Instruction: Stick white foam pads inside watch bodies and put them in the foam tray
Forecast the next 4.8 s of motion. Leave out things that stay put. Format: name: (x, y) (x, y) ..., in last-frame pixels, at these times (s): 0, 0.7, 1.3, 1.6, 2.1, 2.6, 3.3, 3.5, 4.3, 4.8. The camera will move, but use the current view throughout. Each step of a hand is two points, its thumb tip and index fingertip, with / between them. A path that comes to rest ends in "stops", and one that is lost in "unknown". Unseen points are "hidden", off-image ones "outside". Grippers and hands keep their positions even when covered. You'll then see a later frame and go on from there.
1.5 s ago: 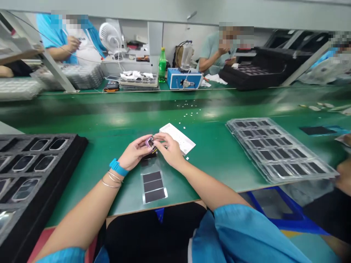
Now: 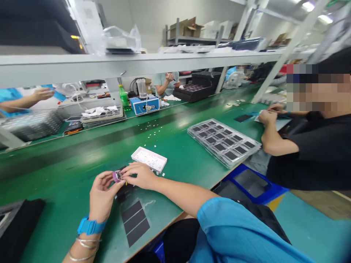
purple watch body with battery: (118, 176) (116, 176) (118, 179) (118, 179) (108, 180) (122, 185) (108, 192) (107, 193) (108, 195) (116, 189)
metal tweezers: (134, 171) (134, 171) (137, 170) (137, 173) (130, 190) (138, 172) (128, 171) (130, 170) (132, 172) hidden
left hand: (124, 179)/(111, 173) (120, 177)/(110, 168) (123, 182)/(119, 171) (125, 183)/(120, 171) (112, 181)/(110, 169) (127, 182)/(128, 174) (117, 183)/(118, 178) (117, 185)/(117, 180) (118, 186)/(119, 180) (126, 181)/(125, 177)
right hand: (122, 178)/(121, 180) (149, 156)/(148, 158) (127, 173)/(126, 173) (128, 175)/(126, 177) (122, 183)/(124, 180) (126, 175)/(121, 174) (127, 189)/(123, 189) (126, 191)/(124, 194) (124, 194)/(128, 196) (122, 184)/(127, 181)

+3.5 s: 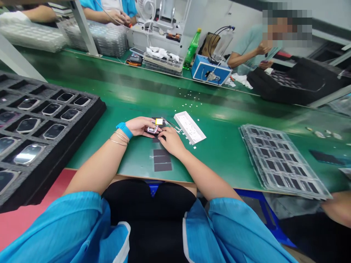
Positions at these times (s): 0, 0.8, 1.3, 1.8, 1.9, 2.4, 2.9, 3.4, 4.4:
purple watch body with battery: (155, 129) (155, 130) (161, 130) (161, 131) (161, 132) (163, 130) (162, 130) (163, 128) (122, 117)
left hand: (158, 129)/(159, 125) (159, 130)/(161, 126) (165, 130)/(166, 127) (167, 131)/(166, 129) (167, 131)/(166, 129) (165, 131)/(167, 127) (166, 131)/(169, 127) (166, 125)/(168, 122) (123, 119)/(123, 108)
right hand: (159, 137)/(156, 139) (160, 139)/(162, 142) (165, 130)/(168, 131) (165, 133)/(169, 127) (165, 132)/(169, 127) (164, 129)/(169, 123) (166, 127)/(166, 129) (164, 130)/(162, 132) (166, 128)/(169, 121)

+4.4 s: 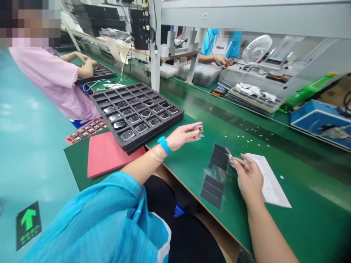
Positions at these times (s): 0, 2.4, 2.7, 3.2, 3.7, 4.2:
metal tweezers: (235, 158) hidden (235, 154) (227, 155) (229, 157) (229, 158)
left hand: (201, 132)/(204, 124) (231, 159)/(230, 150) unknown
right hand: (233, 159)/(238, 154) (238, 158)/(236, 157) (240, 159)/(238, 157) (226, 158)/(227, 155) (227, 162)/(227, 158) (226, 163)/(226, 159)

